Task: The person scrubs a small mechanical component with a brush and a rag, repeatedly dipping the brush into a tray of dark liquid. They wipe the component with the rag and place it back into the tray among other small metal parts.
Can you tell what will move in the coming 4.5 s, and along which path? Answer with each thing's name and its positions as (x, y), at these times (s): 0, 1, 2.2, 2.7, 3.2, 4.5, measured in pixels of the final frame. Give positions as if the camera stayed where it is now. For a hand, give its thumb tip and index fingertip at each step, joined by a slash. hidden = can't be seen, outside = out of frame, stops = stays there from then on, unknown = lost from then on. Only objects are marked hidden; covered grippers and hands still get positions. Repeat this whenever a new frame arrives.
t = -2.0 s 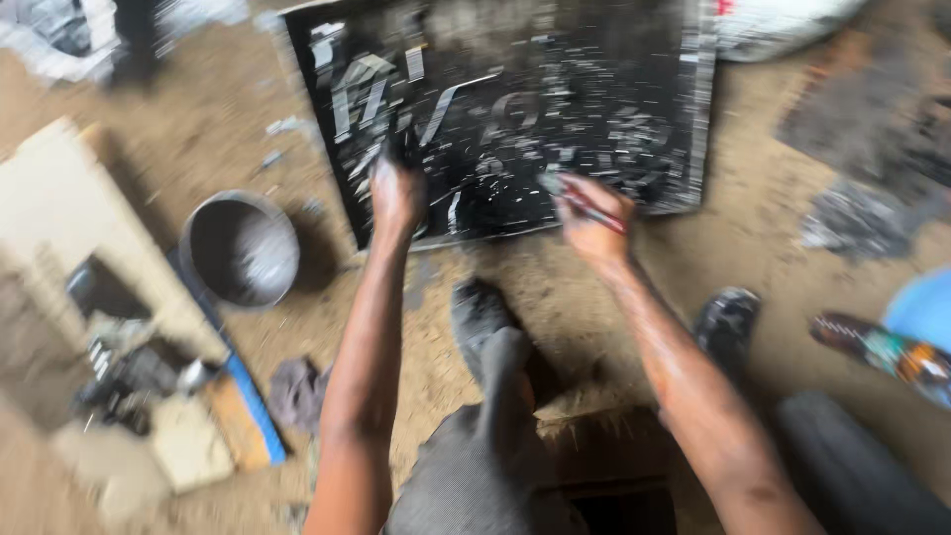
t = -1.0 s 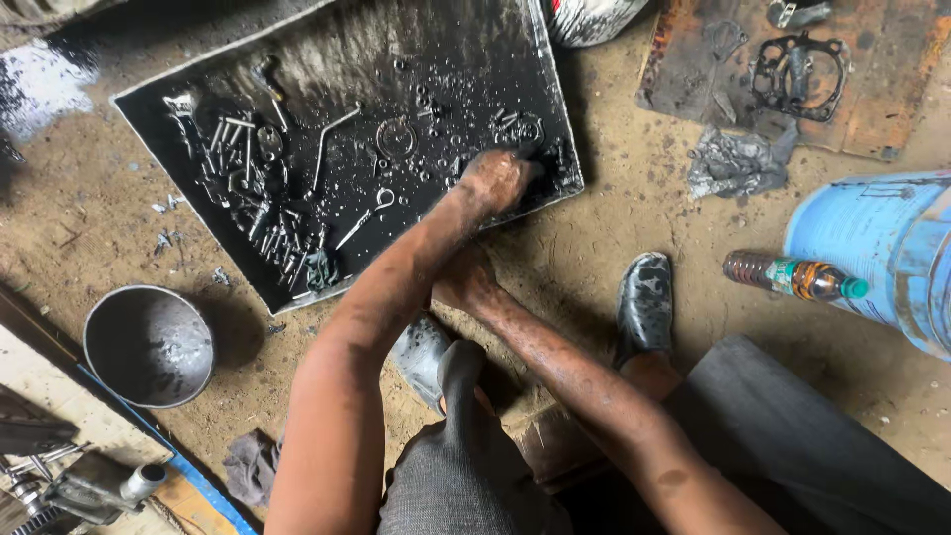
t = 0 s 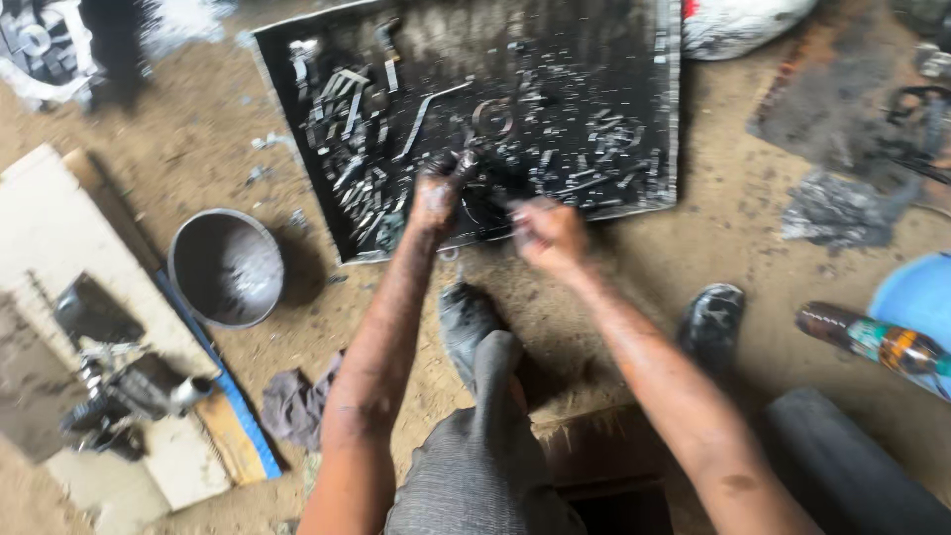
red-handled brush: (520, 217) (532, 225) (507, 219) (557, 211) (486, 280) (537, 202)
small oily metal part: (465, 163) (465, 197) (456, 208) (365, 151) hidden hidden
left hand: (478, 167)/(478, 159) (463, 200)/(470, 191) (456, 206)/(461, 201) (363, 160)/(371, 174) (494, 172)/(493, 178) (455, 187)/(470, 180)
right hand: (525, 216)/(520, 197) (532, 231)/(513, 213) (505, 235)/(487, 220) (542, 205)/(527, 184) (489, 275)/(484, 245) (515, 201)/(512, 178)

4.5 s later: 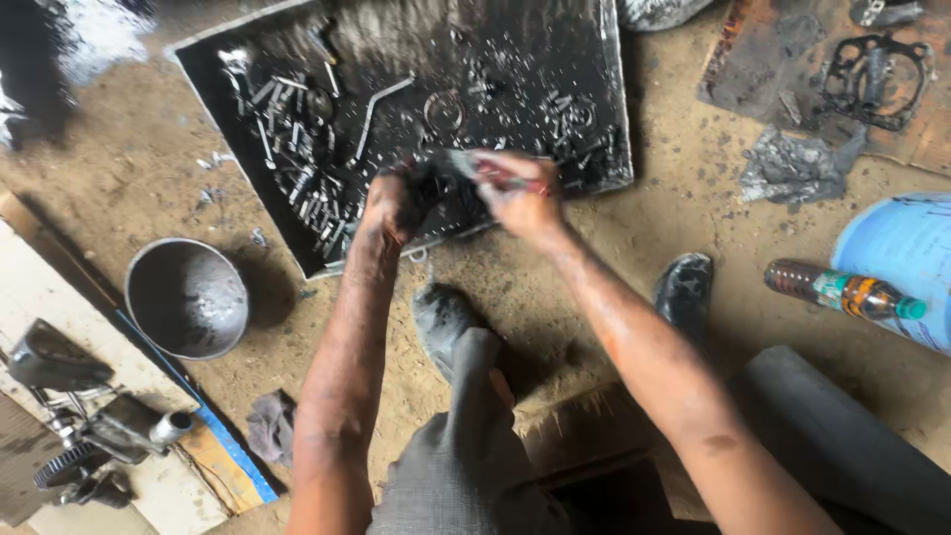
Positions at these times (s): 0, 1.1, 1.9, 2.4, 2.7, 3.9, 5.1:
red-handled brush: (498, 174) (480, 204) (462, 257) (496, 189) (495, 168) (534, 194) (452, 250)
small dark metal fastener: hidden hidden hidden (433, 162) (427, 155) (293, 104) hidden
left hand: (415, 166)/(430, 156) (296, 140)/(307, 143) (494, 165)/(495, 161) (442, 163)/(437, 128) (427, 157)/(436, 147) (313, 137)/(315, 129) (446, 101)/(448, 102)
right hand: (474, 175)/(468, 151) (475, 207)/(464, 184) (463, 249)/(450, 233) (489, 190)/(483, 173) (471, 173)/(467, 150) (509, 188)/(508, 166) (450, 254)/(444, 223)

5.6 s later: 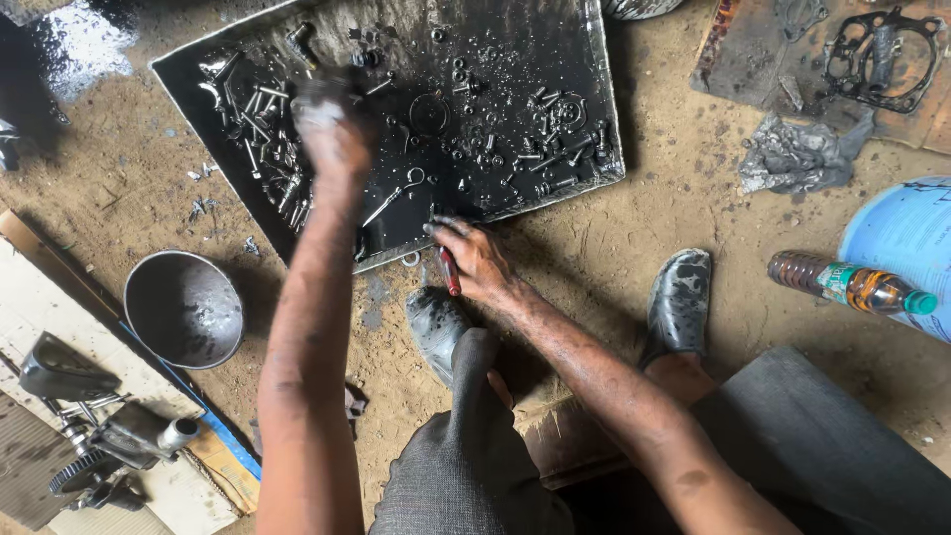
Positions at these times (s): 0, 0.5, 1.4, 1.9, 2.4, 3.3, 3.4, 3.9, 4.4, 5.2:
red-handled brush: (446, 259) (456, 251) (481, 185) (486, 209) (455, 201) (466, 268) (469, 267) (468, 253) (474, 215) (497, 192)
bunch of small oily nuts and bolts: hidden hidden hidden hidden hidden hidden hidden hidden (404, 187) (428, 198)
left hand: (364, 94)/(365, 78) (481, 81)/(462, 81) (411, 199)/(436, 186) (399, 194)/(420, 183) (433, 203)/(439, 201) (538, 102)/(556, 82) (540, 97)/(559, 82) (516, 106)/(544, 72) (393, 182)/(389, 164) (424, 210)/(437, 196)
right hand: (448, 255)/(432, 222) (450, 240)/(437, 213) (456, 193)/(452, 172) (482, 214)/(474, 205) (468, 200)/(456, 186) (458, 256)/(455, 241) (463, 257)/(460, 244) (468, 228)/(463, 224) (479, 231)/(453, 206) (489, 204)/(473, 181)

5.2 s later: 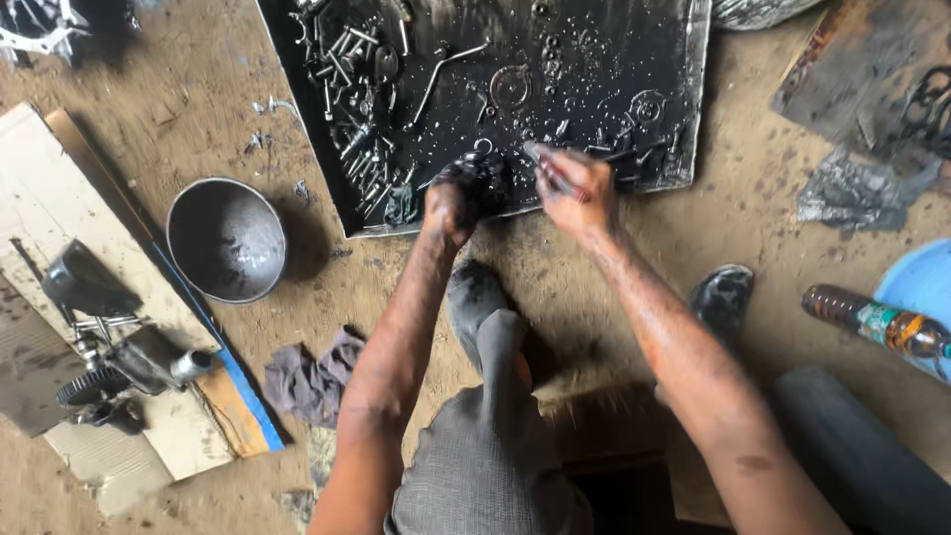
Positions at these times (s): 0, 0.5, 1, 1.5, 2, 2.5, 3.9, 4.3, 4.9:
red-handled brush: (556, 172) (541, 197) (541, 190) (535, 189) (571, 174) (515, 228) (499, 238) (497, 245) (502, 239)
bunch of small oily nuts and bolts: (470, 169) (472, 183) (465, 183) (482, 180) (413, 153) hidden hidden hidden hidden
left hand: (464, 181)/(479, 169) (468, 182)/(481, 172) (462, 172)/(478, 161) (489, 179)/(497, 171) (424, 161)/(435, 144) (426, 93)/(426, 90) (559, 128)/(544, 113) (582, 136)/(597, 116) (602, 145)/(614, 133)
right hand: (544, 184)/(535, 156) (524, 196)/(515, 172) (528, 184)/(521, 163) (528, 190)/(524, 171) (553, 174)/(555, 149) (513, 216)/(510, 186) (498, 242)/(504, 211) (500, 241)/(502, 216) (509, 224)/(507, 209)

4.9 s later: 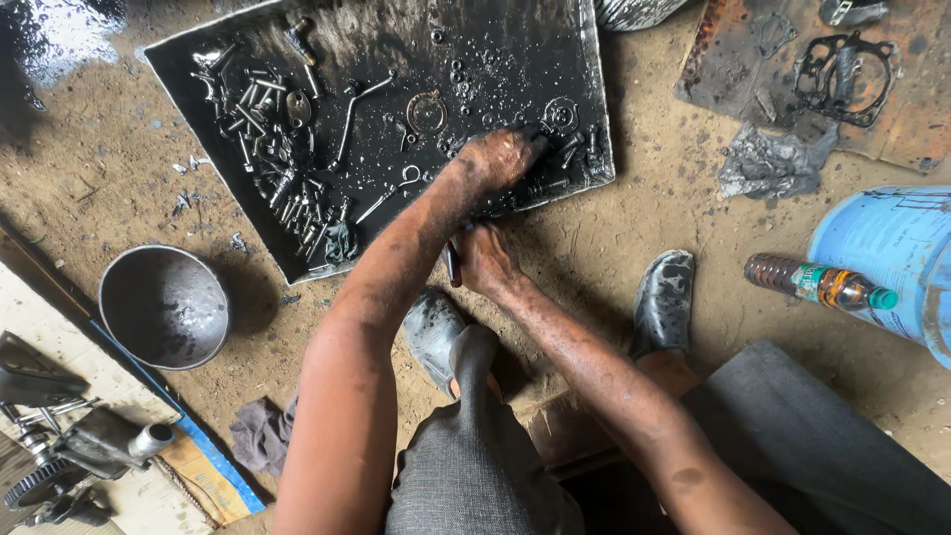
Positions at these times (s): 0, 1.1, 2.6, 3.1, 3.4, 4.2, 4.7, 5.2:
red-handled brush: (453, 259) (469, 193) (523, 211) (455, 258) (448, 218) (489, 209) (495, 196) (482, 174)
short oily bolt: (544, 146) (413, 174) hidden hidden hidden hidden hidden hidden
bunch of oily steel bolts: hidden hidden hidden hidden hidden (348, 194) (428, 186) (431, 188)
left hand: (530, 153)/(541, 139) (414, 182)/(426, 170) (329, 138)/(325, 139) (465, 136)/(462, 137) (571, 140)/(572, 135) (375, 187)/(373, 181) (419, 192)/(433, 190) (427, 204)/(436, 195)
right hand: (457, 244)/(453, 229) (452, 192)/(448, 166) (497, 209)/(495, 185) (455, 264)/(437, 227) (447, 254)/(452, 228) (477, 218)/(467, 197) (467, 199)/(460, 181) (472, 180)/(461, 160)

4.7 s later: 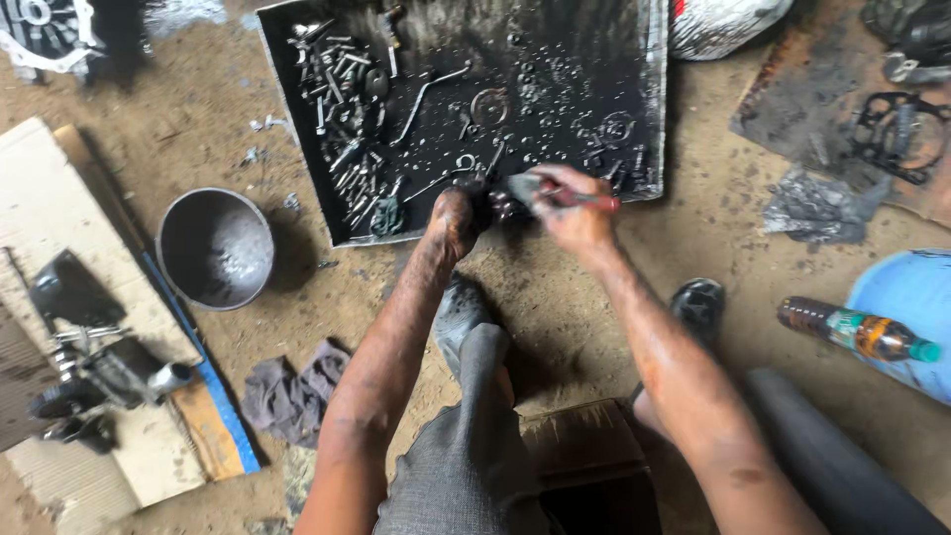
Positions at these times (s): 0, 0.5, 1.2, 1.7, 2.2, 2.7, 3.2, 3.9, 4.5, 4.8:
red-handled brush: (559, 195) (549, 173) (551, 183) (540, 211) (535, 182) (544, 197) (523, 193) (546, 172) (540, 203) (545, 187)
bunch of oily steel bolts: (487, 178) (492, 179) (476, 168) (457, 160) (457, 176) (446, 160) (471, 159) (479, 169) (468, 171) (475, 176)
left hand: (478, 182)/(491, 183) (486, 193)/(495, 187) (470, 166)/(488, 170) (452, 165)/(460, 156) (460, 167)/(478, 170) (448, 161)/(465, 165) (463, 159)/(489, 157) (482, 183)/(490, 168) (483, 180)/(479, 154) (481, 184)/(478, 164)
right hand: (532, 193)/(529, 175) (538, 177)/(532, 156) (522, 191)/(512, 172) (538, 215)/(525, 191) (513, 186)/(510, 163) (528, 202)/(520, 183) (508, 193)/(505, 174) (523, 176)/(520, 154) (537, 211)/(526, 194) (527, 188)/(520, 168)

